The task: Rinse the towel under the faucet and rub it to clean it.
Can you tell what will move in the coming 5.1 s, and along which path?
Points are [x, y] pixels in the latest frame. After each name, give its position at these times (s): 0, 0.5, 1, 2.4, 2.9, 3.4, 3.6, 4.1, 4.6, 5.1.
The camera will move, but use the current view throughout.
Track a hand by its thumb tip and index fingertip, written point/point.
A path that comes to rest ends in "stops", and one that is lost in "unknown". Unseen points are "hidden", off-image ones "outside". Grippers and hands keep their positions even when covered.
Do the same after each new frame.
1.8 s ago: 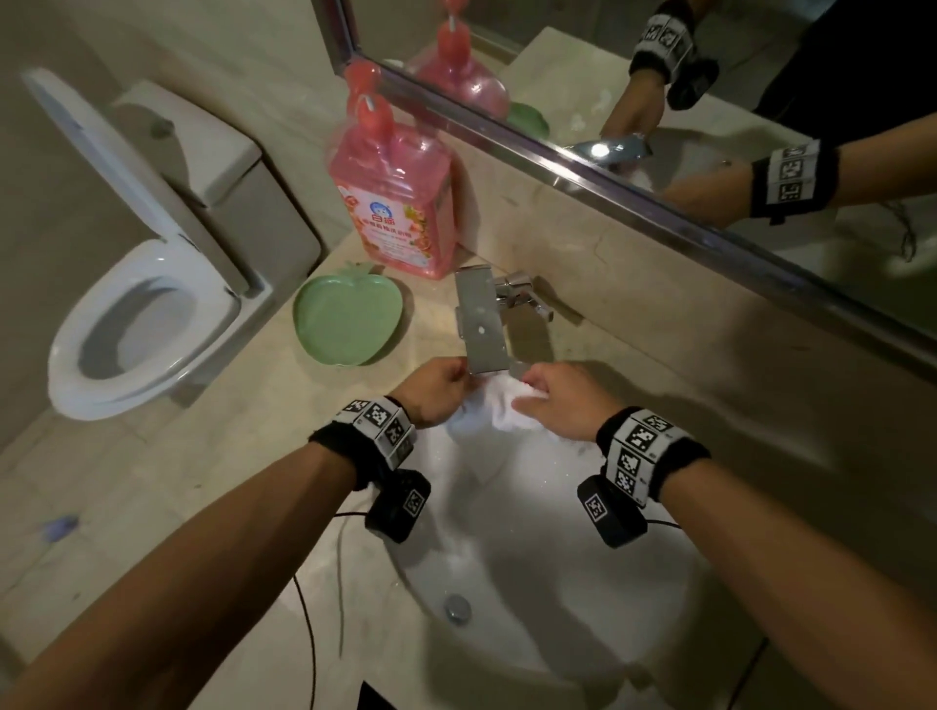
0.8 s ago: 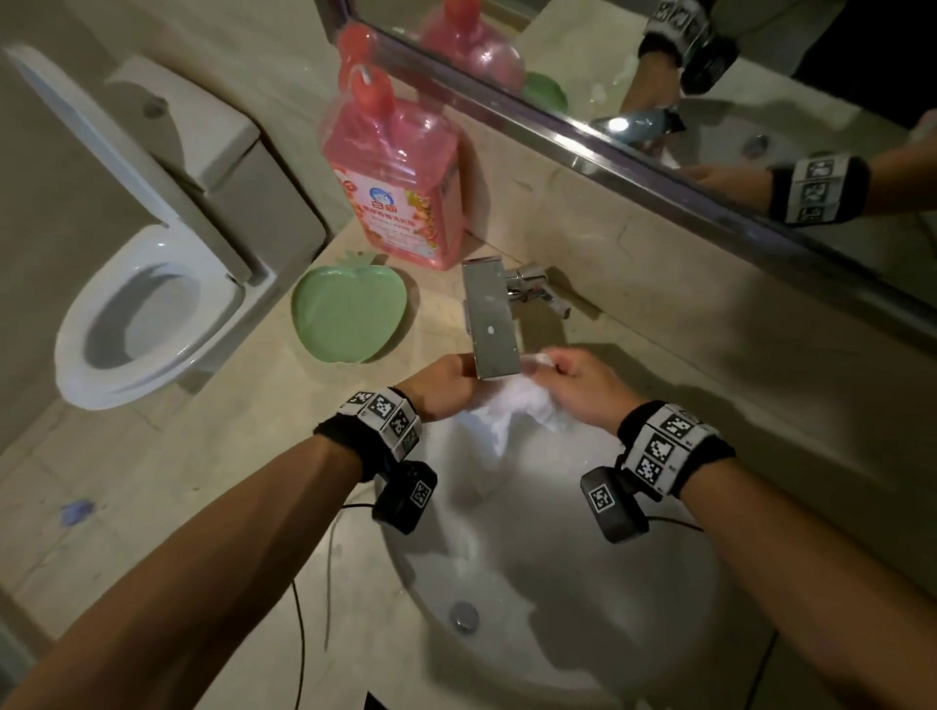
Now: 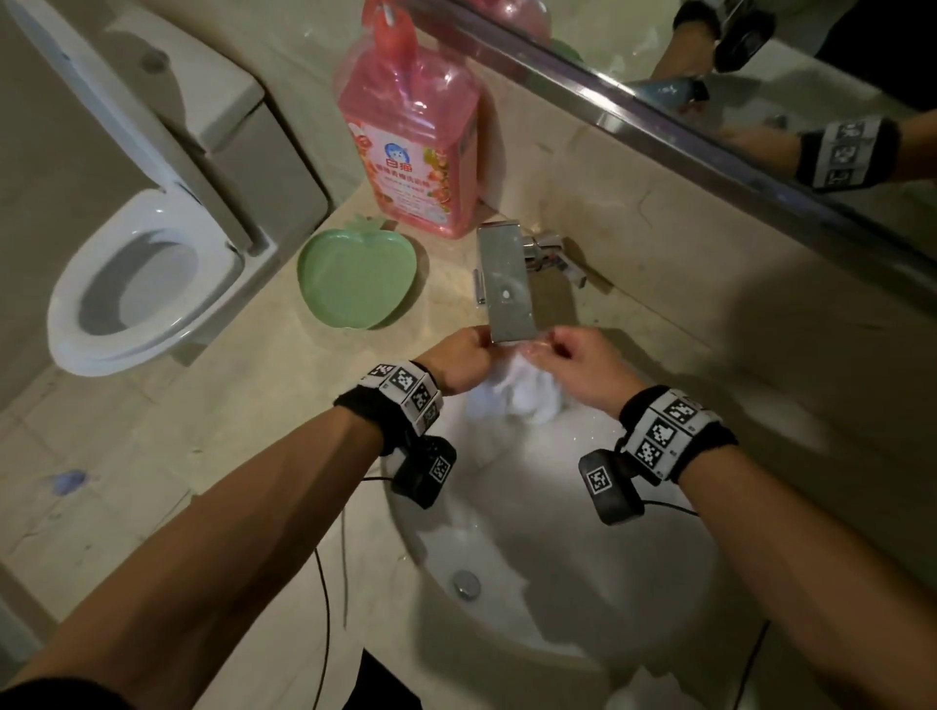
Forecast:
white towel with red flower: [515, 389] [488, 382] [525, 387] [527, 386] [492, 387] [526, 396] [522, 384] [514, 389] [511, 381] [523, 373]
left hand: [511, 346]/[525, 350] [473, 338]/[474, 337] [521, 346]/[529, 341] [522, 340]/[527, 348] [482, 331]/[478, 318] [529, 345]/[533, 341] [507, 330]/[511, 322] [505, 348]/[509, 359] [480, 353]/[481, 370] [505, 352]/[511, 365]
right hand: [525, 347]/[533, 363] [484, 346]/[480, 344] [519, 357]/[520, 354] [523, 348]/[523, 352] [487, 347]/[482, 348] [515, 364]/[521, 375] [519, 345]/[539, 373] [508, 373]/[515, 354] [522, 331]/[529, 352] [539, 322]/[531, 339]

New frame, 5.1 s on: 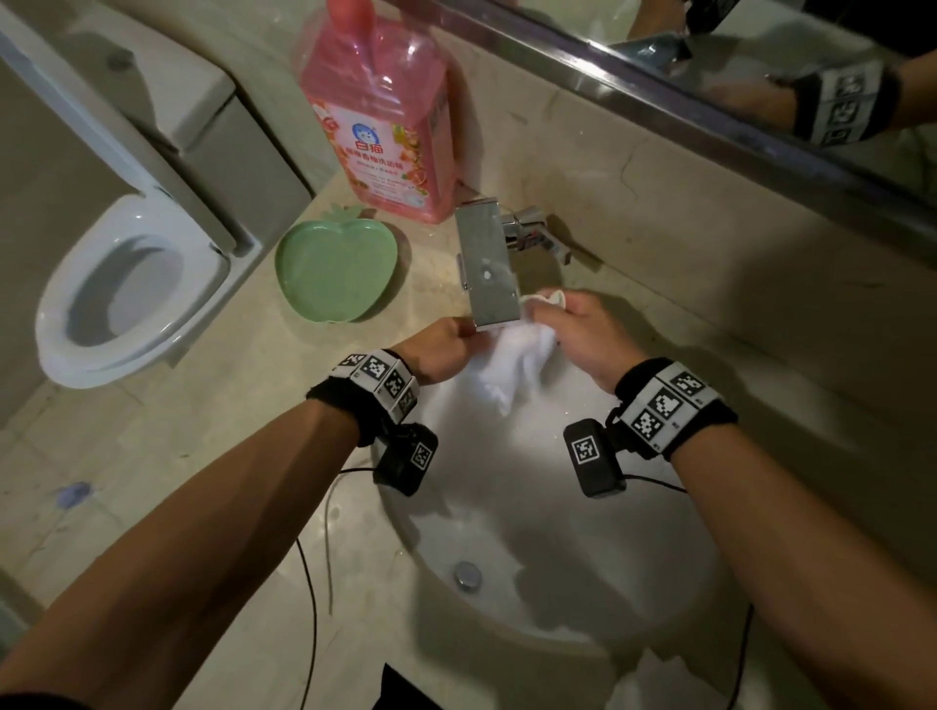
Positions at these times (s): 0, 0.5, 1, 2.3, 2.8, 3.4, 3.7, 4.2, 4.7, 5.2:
white towel with red flower: [512, 357] [481, 361] [519, 374] [510, 375] [486, 368] [514, 362] [501, 360] [513, 371] [516, 353] [473, 355]
left hand: [493, 336]/[500, 350] [455, 334]/[451, 339] [510, 329]/[516, 323] [507, 319]/[514, 307] [481, 330]/[473, 336] [498, 324]/[507, 324] [470, 340]/[479, 331] [499, 332]/[514, 316] [456, 316]/[451, 329] [383, 291]/[385, 315]
right hand: [524, 302]/[517, 321] [492, 324]/[480, 326] [525, 326]/[529, 341] [503, 332]/[500, 339] [477, 360]/[487, 366] [517, 321]/[521, 329] [503, 326]/[498, 316] [501, 348]/[509, 339] [529, 322]/[531, 318] [531, 331]/[537, 330]

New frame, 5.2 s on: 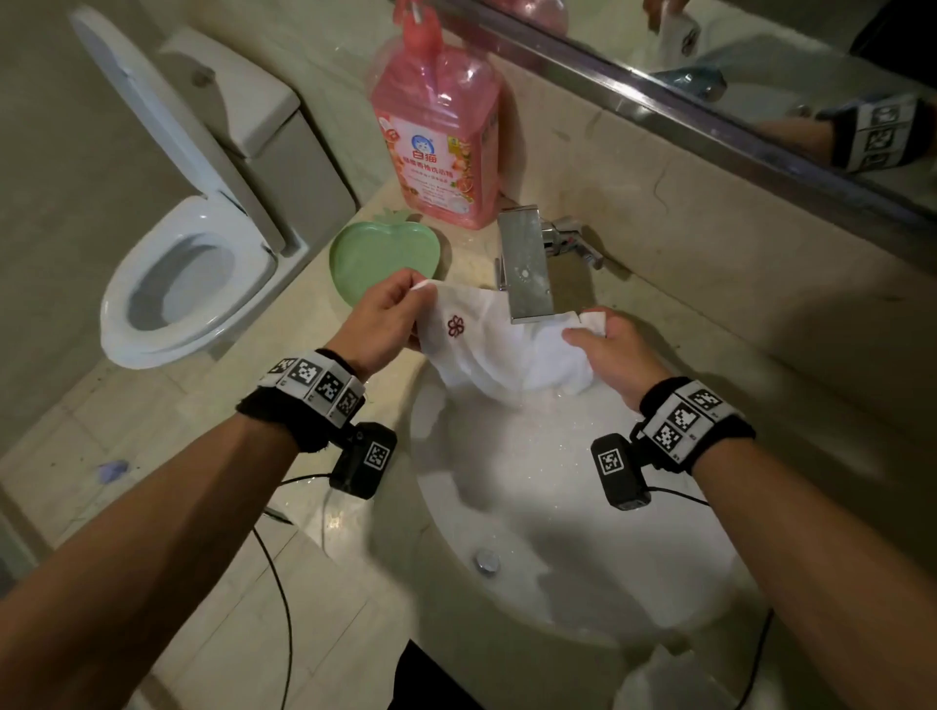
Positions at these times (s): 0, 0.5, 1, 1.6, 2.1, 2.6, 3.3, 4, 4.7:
white towel with red flower: [507, 348] [496, 351] [523, 370] [520, 370] [522, 350] [514, 377] [555, 355] [475, 357] [547, 360]
left hand: [429, 282]/[430, 304] [414, 282]/[416, 301] [512, 331]/[509, 344] [478, 356]/[496, 322] [467, 304]/[467, 313] [495, 352]/[484, 347] [511, 311]/[509, 330] [460, 301]/[455, 325] [548, 330]/[541, 328]
right hand: [561, 330]/[567, 331] [556, 350]/[570, 338] [522, 330]/[521, 324] [552, 361]/[523, 343] [589, 330]/[551, 309] [589, 334]/[570, 337] [607, 320]/[591, 312] [500, 346]/[490, 348] [567, 364]/[568, 353]

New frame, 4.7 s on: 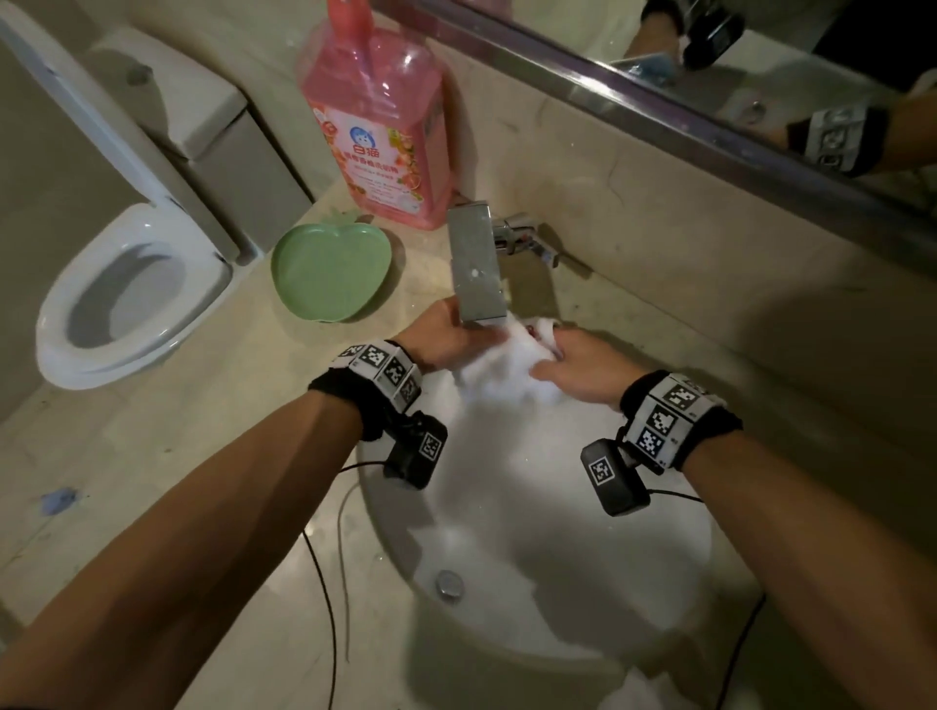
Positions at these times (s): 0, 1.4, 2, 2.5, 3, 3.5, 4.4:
white towel with red flower: [507, 365] [518, 365] [448, 364] [442, 363] [503, 363] stops
left hand: [505, 332]/[498, 331] [466, 323]/[466, 313] [399, 339]/[394, 331] [427, 330]/[419, 332] [463, 349]/[466, 362] [439, 350]/[447, 359] [483, 329]/[496, 325]
right hand: [528, 368]/[529, 357] [564, 350]/[559, 330] [491, 350]/[491, 329] [461, 339]/[467, 329] [507, 342]/[514, 345] [509, 325]/[502, 321] [514, 364]/[523, 336]

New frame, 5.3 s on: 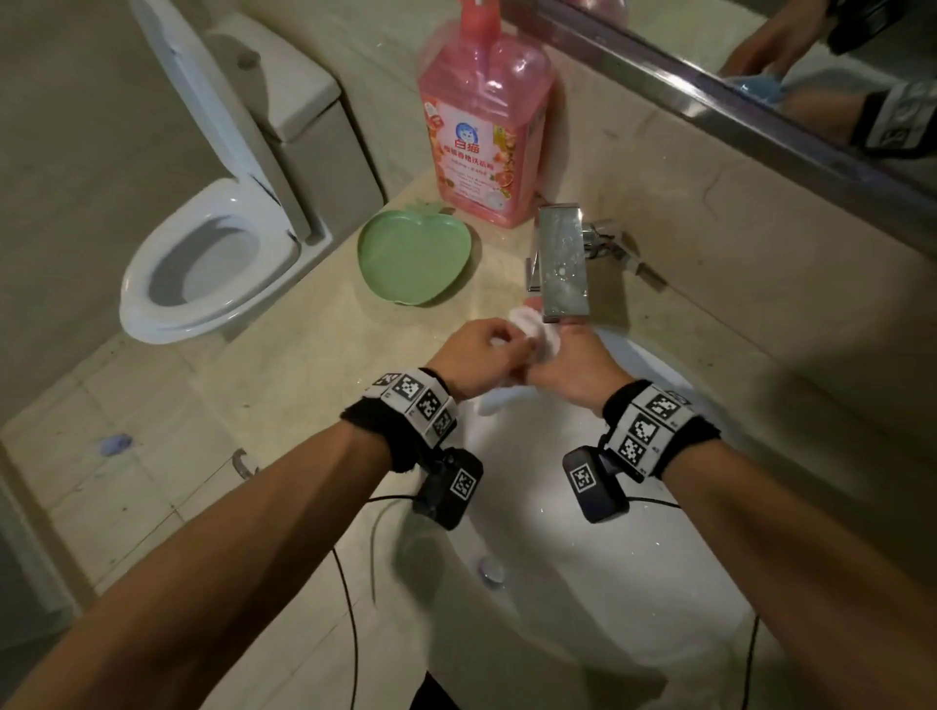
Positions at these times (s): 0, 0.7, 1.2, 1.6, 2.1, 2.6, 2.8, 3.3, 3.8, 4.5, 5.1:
white towel with red flower: [530, 337] [574, 352] [554, 354] [557, 356] [545, 349] [525, 350] [545, 349] [591, 341] [518, 358] [536, 345] [568, 349]
left hand: [529, 337]/[528, 347] [542, 362]/[542, 325] [533, 361]/[528, 325] [553, 354]/[553, 333] [557, 372]/[547, 340] [521, 380]/[512, 350] [549, 368]/[533, 344] [578, 338]/[585, 331] [513, 336]/[486, 335] [536, 346]/[536, 362] [544, 368]/[557, 338]
right hand: [504, 375]/[515, 325] [599, 379]/[607, 347] [538, 386]/[548, 355] [561, 361]/[574, 357] [552, 368]/[530, 342] [529, 364]/[523, 328] [550, 364]/[555, 322] [583, 349]/[592, 340] [530, 344]/[528, 346] [518, 379]/[527, 337] [578, 369]/[575, 342]

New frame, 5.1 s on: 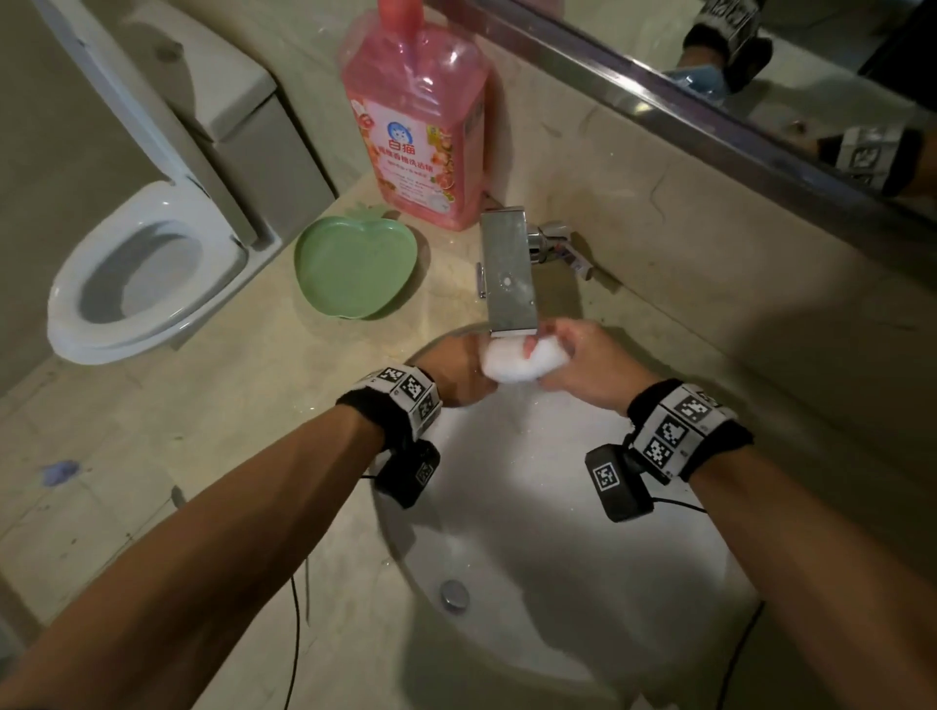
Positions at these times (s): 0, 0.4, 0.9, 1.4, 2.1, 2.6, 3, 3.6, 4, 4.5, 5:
white towel with red flower: [523, 359] [517, 371] [519, 369] [487, 362] [516, 362] [520, 366] [477, 366] [492, 380] [518, 372] [496, 362] [523, 363]
left hand: [499, 380]/[511, 346] [506, 369]/[512, 348] [518, 362]/[510, 358] [494, 384]/[483, 363] [523, 381]/[514, 334] [523, 340]/[524, 323] [455, 376]/[431, 339] [469, 422]/[457, 371] [483, 376]/[482, 346] [493, 393]/[498, 342] [505, 365]/[499, 358]
right hand: [533, 380]/[528, 352] [499, 405]/[496, 366] [513, 378]/[512, 368] [475, 387]/[467, 351] [519, 377]/[524, 341] [523, 354]/[542, 346] [497, 373]/[495, 351] [541, 368]/[503, 373] [527, 394]/[530, 360] [507, 380]/[498, 350] [509, 385]/[521, 369]

